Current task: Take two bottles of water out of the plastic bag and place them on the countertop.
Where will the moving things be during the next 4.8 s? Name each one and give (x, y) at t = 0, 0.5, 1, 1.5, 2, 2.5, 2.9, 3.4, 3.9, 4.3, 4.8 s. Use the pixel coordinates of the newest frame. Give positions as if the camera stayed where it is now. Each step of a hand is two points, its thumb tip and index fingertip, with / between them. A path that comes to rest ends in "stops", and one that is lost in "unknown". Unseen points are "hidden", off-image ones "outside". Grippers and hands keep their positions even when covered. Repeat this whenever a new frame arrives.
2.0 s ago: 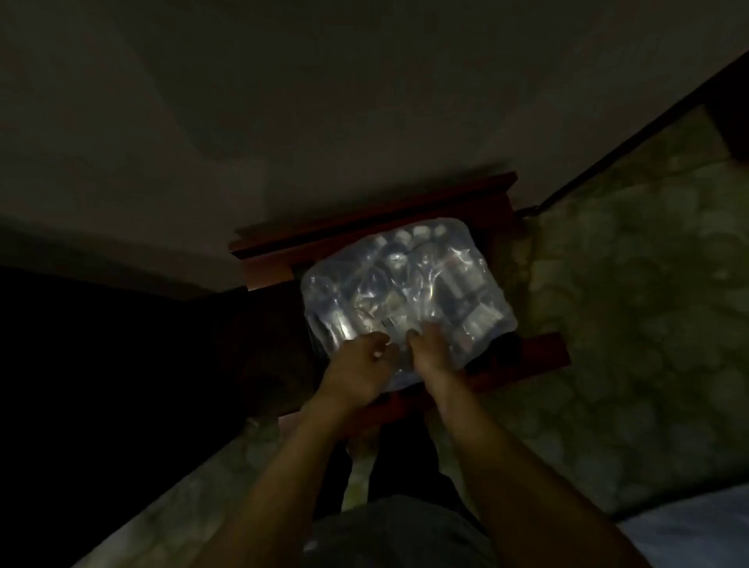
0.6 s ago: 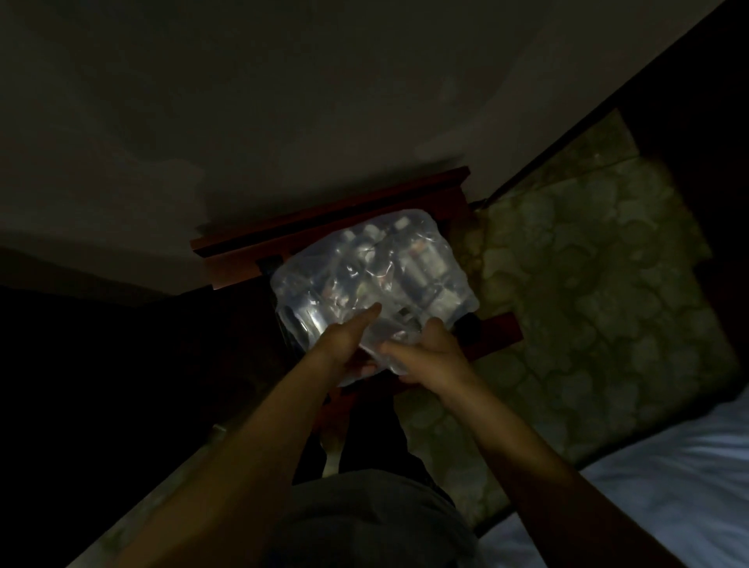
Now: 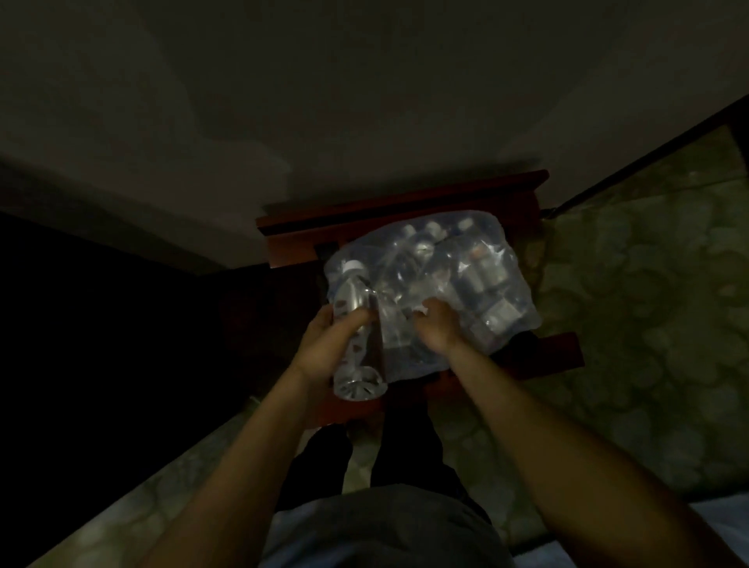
clear water bottle with white cap: (357, 331) (351, 341) (346, 337) (344, 341) (385, 327) (307, 299) hidden hidden hidden hidden hidden
clear water bottle with white cap: hidden hidden hidden (403, 291) (438, 316) (437, 312) hidden hidden hidden hidden hidden
left hand: (371, 312)/(364, 312) (365, 320)/(357, 319) (360, 315)/(354, 314) (359, 317)/(352, 316) (408, 307)/(392, 307) (311, 272)/(327, 291) unknown
right hand: (415, 312)/(416, 314) (380, 285)/(397, 286) (401, 276)/(394, 274) (399, 282)/(394, 287) (427, 311)/(428, 319) (446, 322)/(423, 304) unknown

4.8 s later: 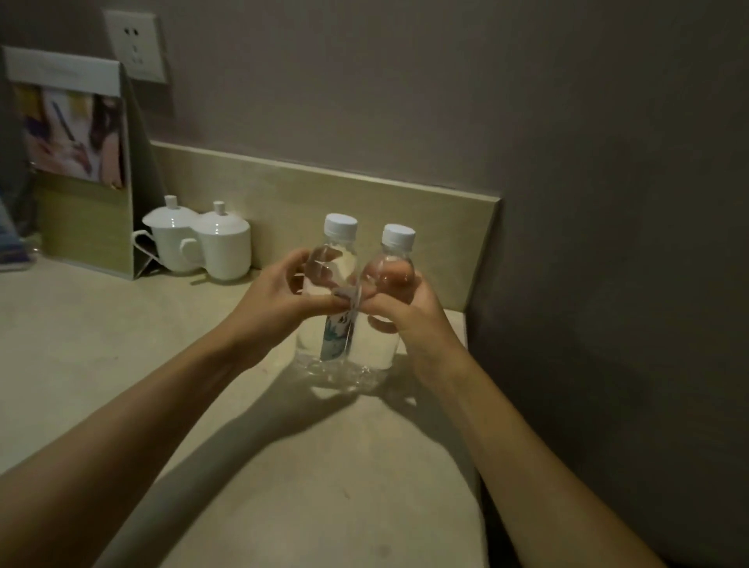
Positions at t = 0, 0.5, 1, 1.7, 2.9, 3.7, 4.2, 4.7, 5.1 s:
clear water bottle with white cap: (326, 305) (224, 266) (242, 270) (247, 252) (252, 235) (255, 232) stops
clear water bottle with white cap: (379, 312) (258, 273) (263, 272) (272, 257) (280, 239) (282, 235) stops
left hand: (353, 303)/(340, 254) (249, 276)/(257, 238) (259, 318)/(246, 292) (258, 289)/(246, 266) (261, 271)/(247, 267) (260, 264)/(251, 265) stops
right hand: (359, 304)/(371, 273) (295, 290)/(293, 250) (267, 312)/(308, 299) (269, 289)/(299, 281) (282, 273)/(307, 268) (283, 268)/(308, 261) stops

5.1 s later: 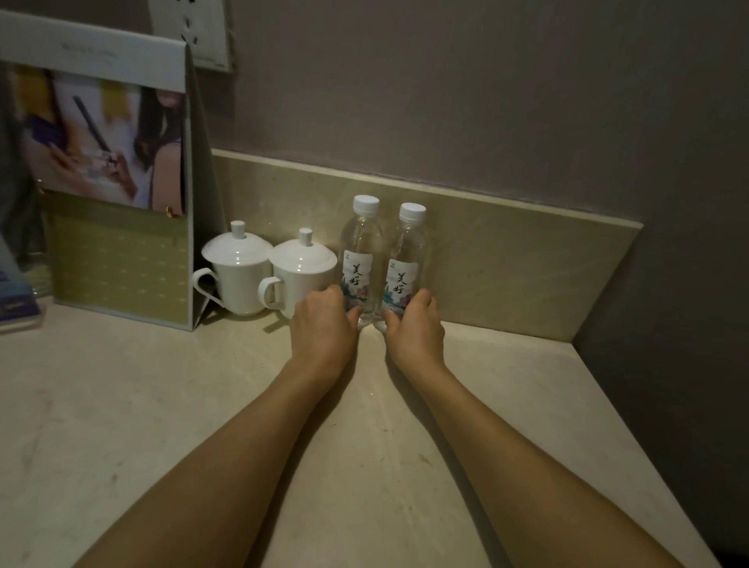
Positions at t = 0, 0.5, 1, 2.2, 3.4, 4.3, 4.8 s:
left hand: (360, 300)/(344, 301) (361, 305)/(347, 307) (440, 296)/(433, 327) outside outside outside outside
right hand: (387, 308)/(409, 296) (386, 308)/(409, 297) (473, 319)/(488, 313) outside outside outside outside

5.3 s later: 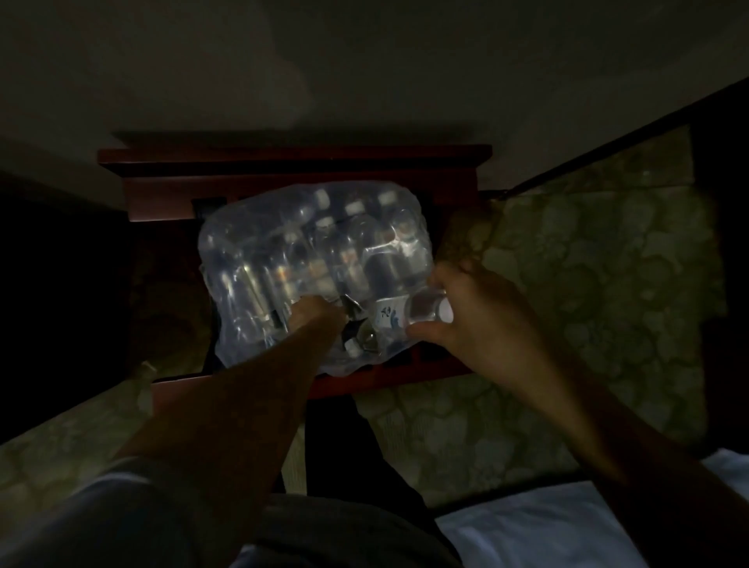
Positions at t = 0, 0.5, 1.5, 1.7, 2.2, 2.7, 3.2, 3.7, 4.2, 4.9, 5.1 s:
clear water bottle with white cap: hidden hidden (284, 426) (270, 430) outside hidden hidden hidden hidden hidden hidden
clear water bottle with blue label: (406, 312) (397, 328) (387, 238) (350, 205) hidden hidden hidden hidden hidden hidden hidden
left hand: (338, 306)/(330, 314) (349, 314)/(332, 321) (287, 458)/(304, 439) (223, 523)/(269, 444) outside unknown
right hand: (403, 323)/(423, 284) (394, 338)/(417, 297) (424, 179)/(441, 166) (481, 42)/(475, 41) unknown

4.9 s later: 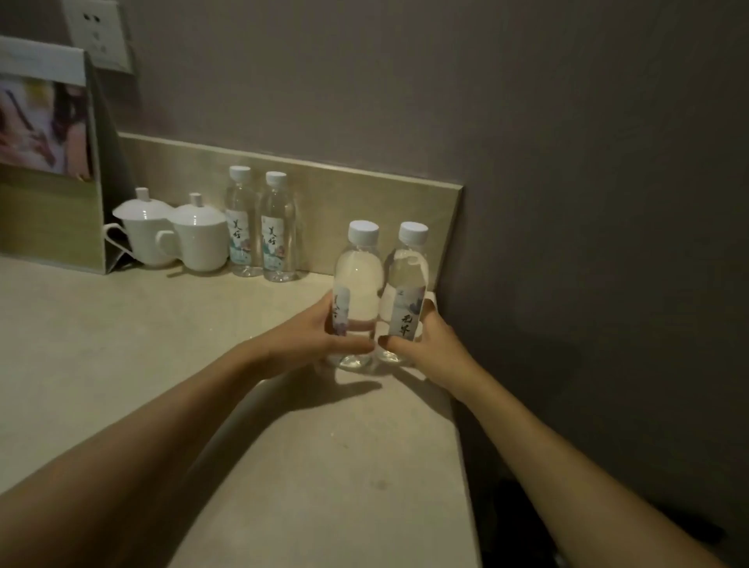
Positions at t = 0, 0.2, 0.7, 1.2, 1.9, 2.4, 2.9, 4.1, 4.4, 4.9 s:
clear water bottle with white cap: (356, 297) (352, 295) (324, 271) (319, 265) (314, 249) (312, 240) stops
clear water bottle with blue label: (404, 296) (400, 298) (364, 279) (358, 272) (352, 255) (349, 246) (347, 241) stops
left hand: (374, 341)/(374, 296) (353, 336)/(356, 299) (332, 308)/(318, 277) (324, 306)/(300, 272) (316, 282)/(295, 270) (314, 273)/(295, 263) (314, 269)/(293, 254) (315, 267)/(300, 254) (316, 266)/(300, 254) (334, 250)/(327, 261)
right hand: (379, 340)/(398, 302) (370, 341)/(391, 302) (330, 315)/(366, 296) (327, 307)/(367, 295) (331, 288)/(361, 275) (330, 278)/(356, 269) (331, 273)/(357, 265) (333, 269)/(358, 259) (333, 269)/(357, 261) (352, 264)/(383, 253)

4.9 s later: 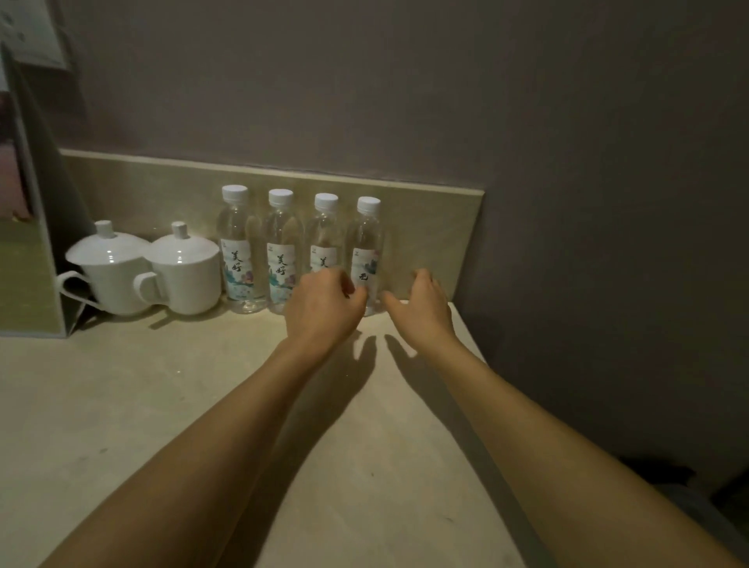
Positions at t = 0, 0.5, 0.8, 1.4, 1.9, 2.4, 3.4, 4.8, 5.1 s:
clear water bottle with white cap: hidden hidden hidden hidden hidden hidden outside (633, 550) (654, 507)
clear water bottle with white cap: hidden hidden hidden hidden hidden hidden (658, 565) (720, 542) (714, 489)
left hand: (366, 279)/(356, 291) (566, 312)/(547, 331) outside outside (710, 538)/(718, 552) (631, 565)/outside outside (635, 527)/(620, 550) (648, 485)/(652, 495)
right hand: (383, 290)/(411, 273) (592, 307)/(595, 312) outside outside outside outside outside (702, 516)/(718, 523) (714, 465)/(715, 489)

